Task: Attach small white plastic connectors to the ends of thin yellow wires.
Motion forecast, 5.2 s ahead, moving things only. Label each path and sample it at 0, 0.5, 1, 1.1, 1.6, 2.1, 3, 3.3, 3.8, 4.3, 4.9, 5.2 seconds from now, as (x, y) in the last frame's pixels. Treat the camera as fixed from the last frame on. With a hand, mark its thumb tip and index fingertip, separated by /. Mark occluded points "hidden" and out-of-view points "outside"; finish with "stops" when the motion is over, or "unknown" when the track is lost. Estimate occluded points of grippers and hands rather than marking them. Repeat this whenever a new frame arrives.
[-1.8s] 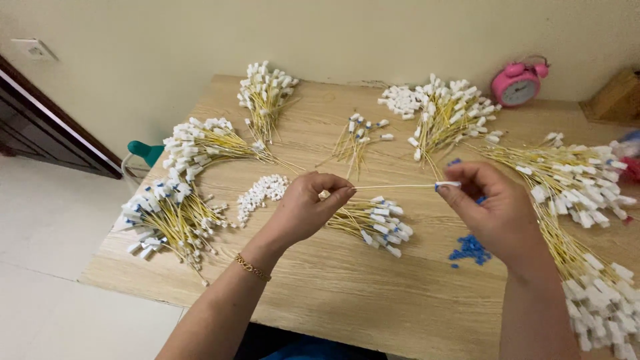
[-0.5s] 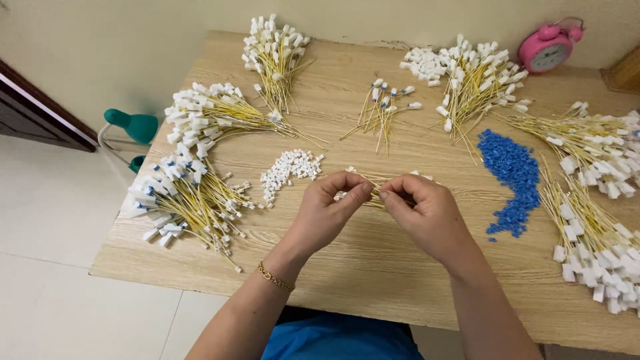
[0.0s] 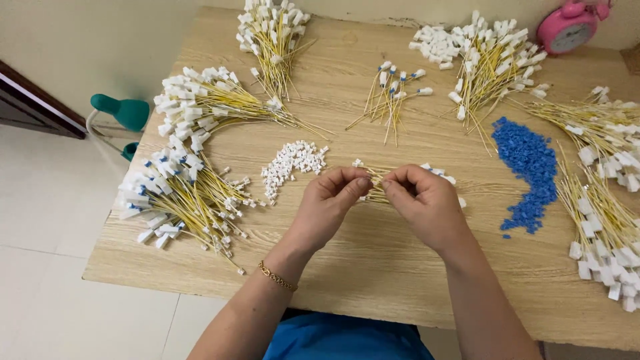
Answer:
yellow wire with white and blue plug: (378, 181) (373, 178) (383, 187) (387, 172) (388, 152) (388, 145) (388, 144) (388, 145) (393, 149) hidden hidden hidden
yellow wire with white and blue plug: (400, 97) (400, 97) (400, 97) (400, 97) (400, 97) (400, 97) (400, 97) (400, 97) (400, 97) (400, 97) (413, 88) (421, 95)
left hand: (363, 181)/(368, 178) (359, 182)/(363, 180) (343, 177)/(339, 169) (331, 154)/(322, 140) (324, 147)/(320, 147) (368, 142)/(370, 139) (362, 142)/(371, 137) (362, 143)/(371, 137) (368, 147)/(376, 141) (367, 162)/(367, 158) (368, 158)/(369, 152) (370, 155)/(370, 139)
right hand: (387, 186)/(385, 186) (381, 183)/(382, 184) (389, 189)/(388, 189) (395, 176)/(395, 176) (392, 158)/(392, 156) (395, 150)/(396, 152) (394, 149)/(396, 148) (394, 149)/(396, 150) (387, 152)/(392, 152) (448, 102)/(450, 97) (435, 81)/(440, 86) (455, 82)/(457, 69)

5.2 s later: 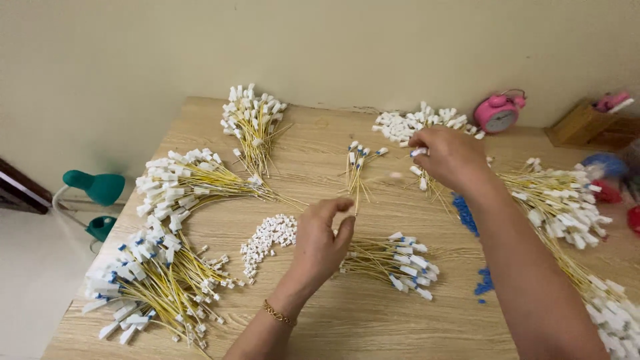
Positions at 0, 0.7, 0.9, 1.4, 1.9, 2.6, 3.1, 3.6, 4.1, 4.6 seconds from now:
yellow wire with white and blue plug: (390, 168) (375, 231) (378, 242) (362, 242) (358, 246) (342, 270) (365, 242) (364, 228) (354, 226) (353, 225)
left hand: (350, 219)/(349, 205) (373, 225)/(371, 204) (366, 234)/(365, 232) (355, 240)/(351, 238) (343, 242)/(346, 236) (333, 268)/(330, 267) (305, 238)/(304, 229) (314, 237)/(311, 231) (337, 217)/(341, 207) (336, 219)/(341, 211)
right hand: (416, 159)/(416, 149) (390, 230)/(391, 222) (393, 242)/(392, 232) (360, 245)/(361, 232) (367, 245)/(368, 242) (352, 271)/(354, 267) (375, 233)/(377, 235) (367, 223)/(368, 225) stops

